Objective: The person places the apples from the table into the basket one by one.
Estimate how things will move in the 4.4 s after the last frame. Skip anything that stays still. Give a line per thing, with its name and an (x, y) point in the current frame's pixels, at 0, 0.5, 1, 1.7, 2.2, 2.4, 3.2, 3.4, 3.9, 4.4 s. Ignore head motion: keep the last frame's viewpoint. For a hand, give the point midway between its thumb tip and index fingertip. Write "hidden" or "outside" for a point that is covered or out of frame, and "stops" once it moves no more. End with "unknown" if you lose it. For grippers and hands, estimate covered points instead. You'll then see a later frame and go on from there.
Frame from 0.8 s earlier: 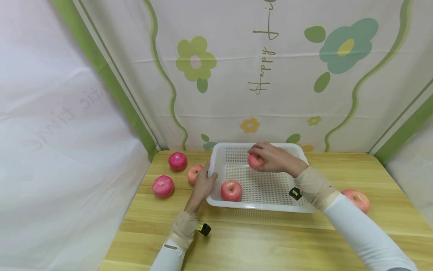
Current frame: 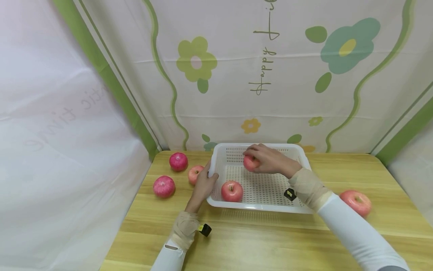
pink-red apple: (252, 162) (248, 163) (244, 163) (237, 164) (233, 165) (232, 165) (232, 168) stops
right hand: (249, 163) (246, 165) (240, 165) (232, 166) (228, 167) stops

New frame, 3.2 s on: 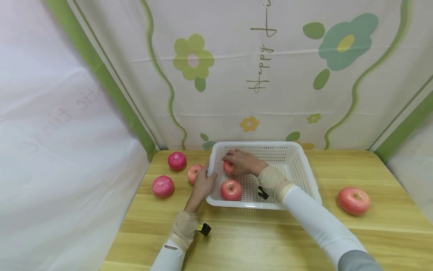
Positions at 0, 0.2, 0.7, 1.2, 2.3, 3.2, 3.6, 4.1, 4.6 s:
right hand: (225, 168) (226, 169) (225, 168) (225, 168) (231, 167) (251, 165) (262, 165) (279, 165) (295, 170)

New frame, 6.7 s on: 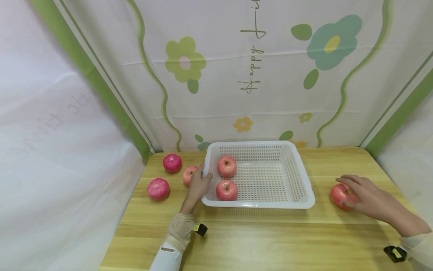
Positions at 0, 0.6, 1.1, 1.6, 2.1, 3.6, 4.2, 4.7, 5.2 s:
pink-red apple: (344, 196) (344, 195) (344, 196) (344, 196) (344, 192) (324, 172) (317, 163) (308, 158) (299, 155)
right hand: (341, 193) (342, 197) (341, 197) (342, 197) (342, 194) (322, 174) (314, 164) (307, 159) (297, 155)

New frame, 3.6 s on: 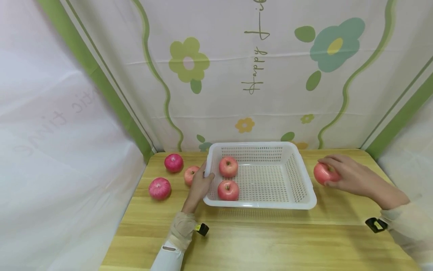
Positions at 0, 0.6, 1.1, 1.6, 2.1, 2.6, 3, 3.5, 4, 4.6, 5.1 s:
pink-red apple: (327, 173) (319, 164) (311, 158) (301, 156) (292, 154) (282, 155) (274, 155) (267, 157) (259, 158) (252, 161) (249, 164)
right hand: (324, 175) (316, 165) (309, 160) (299, 156) (289, 155) (279, 156) (273, 156) (266, 158) (258, 160) (251, 163) (248, 165)

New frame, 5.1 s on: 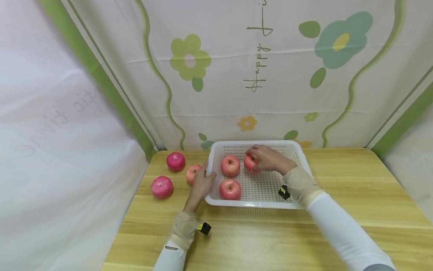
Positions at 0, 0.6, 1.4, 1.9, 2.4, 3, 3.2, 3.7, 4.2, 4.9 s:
right hand: (250, 164) (249, 166) (248, 163) (253, 161) (263, 157) (281, 153) (290, 152) (306, 156) (306, 163) (306, 167)

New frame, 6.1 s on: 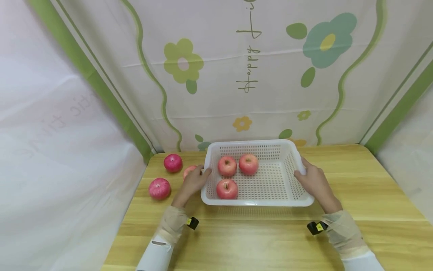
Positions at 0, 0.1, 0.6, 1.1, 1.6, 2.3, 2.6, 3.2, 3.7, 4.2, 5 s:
pink-red apple: (191, 174) (191, 174) (191, 174) (191, 174) (194, 175) (194, 174) (194, 175) (192, 173) (190, 170) (192, 168) (198, 163)
left hand: (208, 169) (205, 167) (195, 165) (196, 166) (198, 172) (198, 175) (198, 174) (196, 172) (193, 169) (194, 167) (201, 164)

